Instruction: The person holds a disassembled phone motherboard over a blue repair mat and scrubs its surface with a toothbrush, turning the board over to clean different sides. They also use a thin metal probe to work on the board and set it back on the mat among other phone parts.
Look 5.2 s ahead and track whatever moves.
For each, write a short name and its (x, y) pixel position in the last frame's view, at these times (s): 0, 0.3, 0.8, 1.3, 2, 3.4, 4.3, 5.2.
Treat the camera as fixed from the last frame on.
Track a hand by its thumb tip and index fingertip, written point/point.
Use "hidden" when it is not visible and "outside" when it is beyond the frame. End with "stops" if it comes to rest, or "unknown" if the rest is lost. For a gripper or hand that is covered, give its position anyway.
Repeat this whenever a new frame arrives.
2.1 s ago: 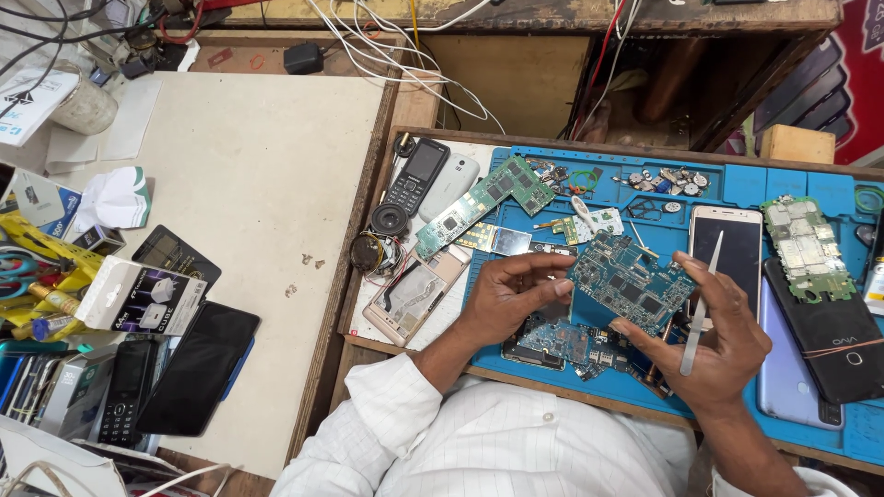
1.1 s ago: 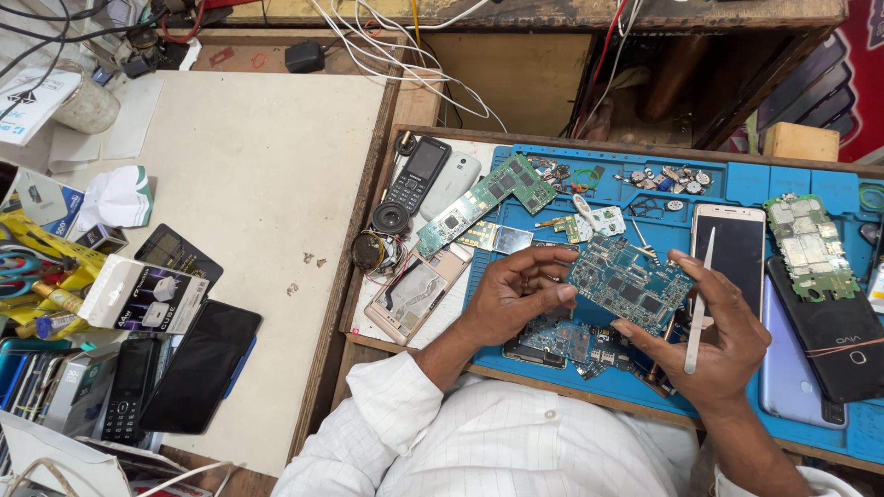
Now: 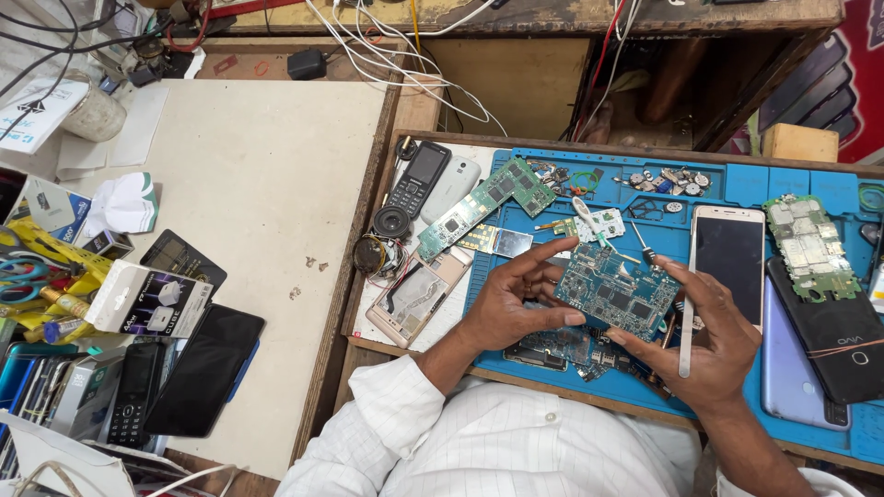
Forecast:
blue phone motherboard: (616, 291) (616, 291) (616, 291) (620, 289) (623, 285) (625, 283) (631, 279) (643, 274)
thin metal tweezers: (688, 309) (688, 309) (688, 309) (690, 307) (692, 305) (696, 304) (701, 301) (713, 302)
left hand: (574, 323)/(574, 239) (574, 323)/(573, 242) (574, 321)/(575, 244) (574, 319)/(574, 248) (570, 326)/(574, 250) (569, 328)/(572, 251) (564, 327)/(573, 252) (566, 333)/(579, 257)
right hand: (612, 334)/(666, 267) (612, 335)/(664, 268) (612, 335)/(665, 266) (614, 333)/(668, 266) (614, 330)/(670, 264) (618, 328)/(677, 264) (622, 321)/(683, 260) (632, 315)/(694, 256)

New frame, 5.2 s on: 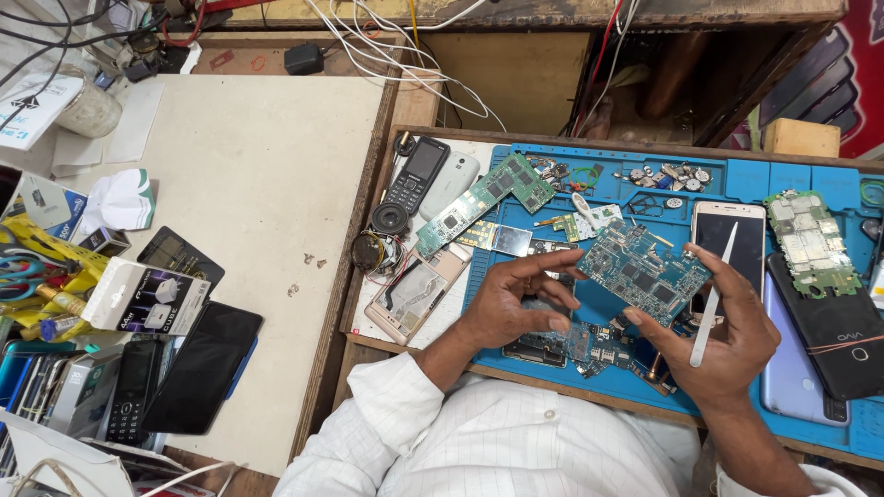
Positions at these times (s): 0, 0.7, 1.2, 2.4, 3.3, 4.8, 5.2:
blue phone motherboard: (642, 271) (643, 270) (646, 269) (640, 271) (635, 277) (625, 281) (622, 283)
thin metal tweezers: (713, 298) (712, 297) (714, 296) (711, 298) (704, 301) (693, 303) (691, 303)
right hand: (631, 311)/(694, 253) (628, 311)/(695, 252) (631, 309)/(696, 250) (629, 313)/(692, 254) (625, 316)/(687, 257) (617, 325)/(673, 262) (614, 326)/(669, 264)

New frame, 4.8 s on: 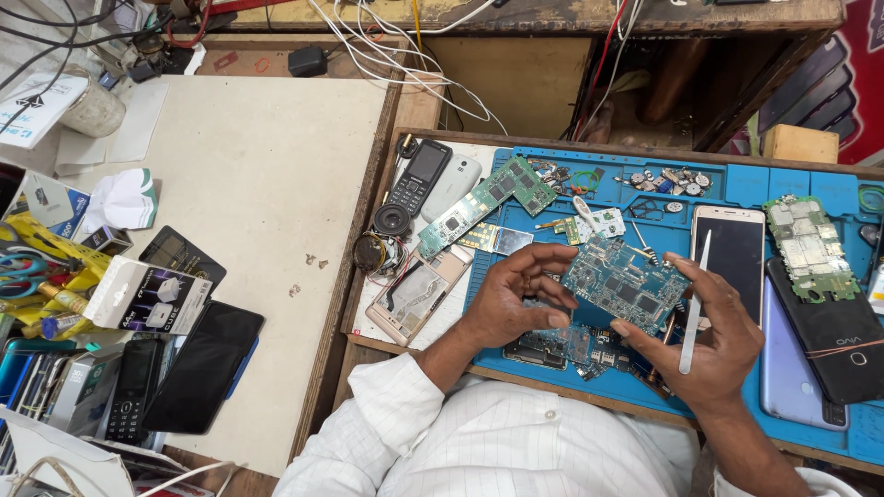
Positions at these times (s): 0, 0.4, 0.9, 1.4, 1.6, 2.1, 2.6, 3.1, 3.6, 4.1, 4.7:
blue phone motherboard: (626, 283) (623, 284) (623, 285) (620, 282) (617, 285) (613, 289) (612, 290) (602, 306) (605, 299) (587, 272) (577, 270)
thin metal tweezers: (693, 305) (692, 305) (692, 306) (689, 304) (686, 306) (684, 307) (683, 308) (672, 314) (679, 303) (681, 306) (685, 334)
left hand: (566, 322)/(571, 252) (565, 324)/(570, 248) (565, 326)/(570, 246) (561, 331)/(571, 246) (562, 322)/(568, 246) (563, 325)/(570, 241) (571, 325)/(568, 240) (582, 348)/(585, 255) (591, 342)/(584, 259) (586, 315)/(563, 240) (577, 310)/(554, 229)
right hand: (618, 326)/(674, 264) (615, 328)/(670, 266) (616, 328)/(669, 266) (615, 324)/(666, 263) (611, 326)/(663, 264) (609, 329)/(659, 266) (610, 334)/(658, 268) (604, 354)/(646, 279) (615, 338)/(653, 267) (640, 306)/(656, 264) (667, 318)/(668, 300)

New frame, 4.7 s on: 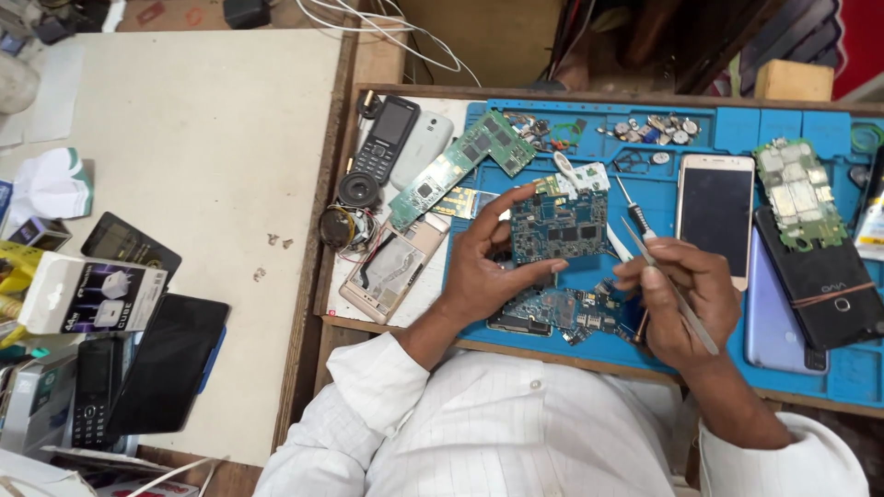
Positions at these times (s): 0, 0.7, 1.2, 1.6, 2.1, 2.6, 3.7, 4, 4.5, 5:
blue phone motherboard: (558, 228) (562, 232) (557, 230) (544, 214) (508, 187) (527, 197) (534, 198) (536, 198) (509, 219) (523, 225)
thin metal tweezers: (670, 287) (666, 281) (678, 275) (648, 299) (604, 266) (572, 305) stops
white and green toothbrush: (569, 174) (569, 174) (569, 174) (569, 174) (569, 174) (594, 217) (574, 250) (579, 249) (565, 255) (571, 221)
left hand: (559, 269)/(533, 186) (562, 274)/(536, 189) (558, 273)/(531, 192) (550, 255)/(517, 183) (521, 223)/(474, 162) (536, 233)/(496, 164) (536, 236)/(505, 162) (525, 236)/(509, 166) (452, 194)/(494, 162) (490, 224)/(516, 169)
right hand: (651, 272)/(652, 253) (641, 279)/(619, 253) (644, 270)/(643, 255) (625, 273)/(616, 265) (610, 284)/(582, 251) (609, 248)/(613, 222) (622, 265)/(610, 235) (631, 265)/(616, 236) (619, 269)/(603, 242) (616, 262)/(601, 242)

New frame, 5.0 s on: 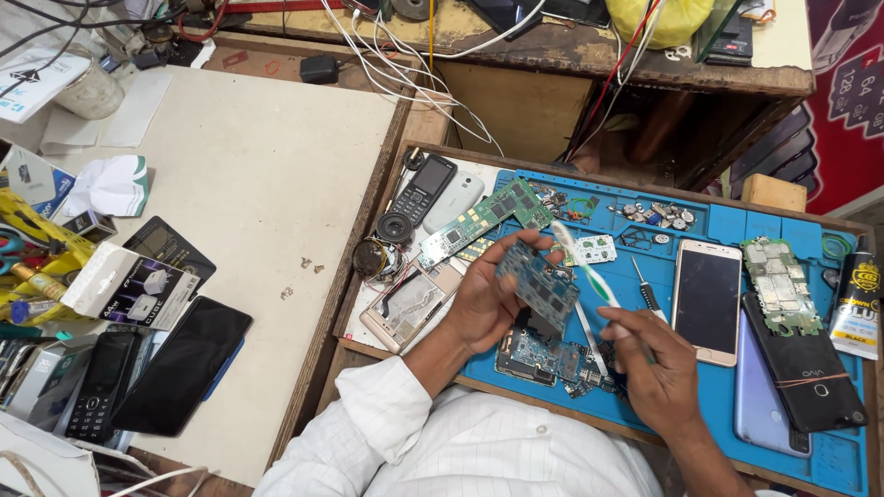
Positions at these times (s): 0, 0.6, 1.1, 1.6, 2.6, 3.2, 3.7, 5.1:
blue phone motherboard: (537, 284) (567, 314) (571, 314) (560, 349) (516, 265) (520, 264) (524, 271) (536, 276)
white and green toothbrush: (593, 277) (623, 266) (659, 246) (644, 243) (549, 333) (581, 298) (549, 311) (557, 324)
left hand: (509, 278)/(534, 235) (546, 379)/(574, 280) (544, 346)/(581, 262) (523, 387)/(594, 300) (485, 286)/(536, 223) (468, 248)/(531, 218) (469, 239)/(550, 234) (513, 317)/(547, 228)
right hand: (618, 332)/(605, 312) (600, 331)/(606, 302) (618, 332)/(632, 288) (604, 336)/(615, 286) (577, 366)/(560, 329) (600, 335)/(589, 301) (576, 350)/(565, 314) (592, 354)/(579, 328)

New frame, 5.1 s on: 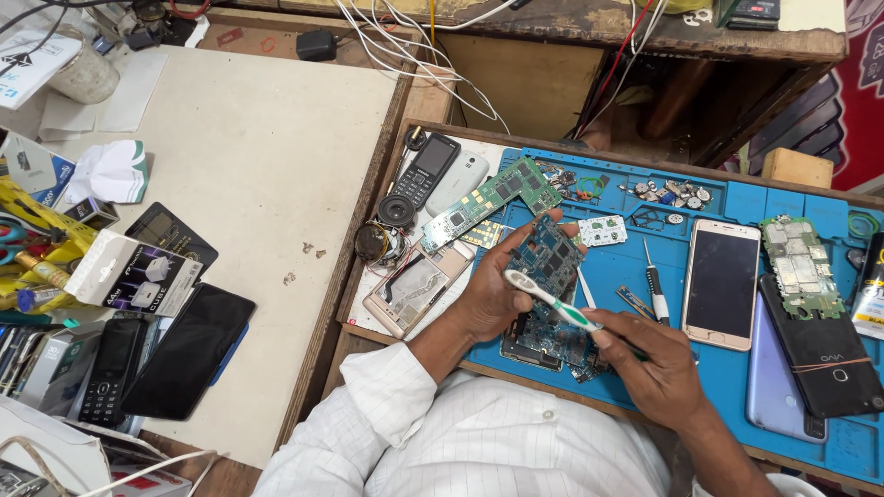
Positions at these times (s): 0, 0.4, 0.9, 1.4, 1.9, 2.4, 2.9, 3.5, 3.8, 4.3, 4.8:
blue phone motherboard: (544, 260) (540, 265) (543, 270) (536, 260) (539, 284) (511, 242) (519, 245) (554, 260) (528, 241) (549, 262) (546, 263)
white and green toothbrush: (566, 312) (593, 279) (606, 275) (573, 309) (601, 287) (579, 294) (598, 287) (571, 307) (570, 300) (573, 306) (589, 286)
left hand: (521, 302)/(556, 209) (533, 312)/(546, 202) (534, 324)/(552, 209) (524, 309)/(543, 200) (505, 319)/(575, 246) (482, 262)/(533, 205) (466, 244)/(555, 222) (518, 285)/(568, 226) (508, 268)/(540, 204) (552, 303)/(542, 206) (550, 303)/(536, 203)
right hand: (600, 338)/(587, 312) (619, 319)/(611, 288) (625, 310)/(623, 280) (601, 341)/(594, 307) (622, 320)/(620, 289) (607, 329)/(601, 297) (620, 321)/(618, 289) (595, 340)/(589, 306) (598, 337)/(588, 307) (600, 340)/(590, 311) (611, 320)/(606, 290)

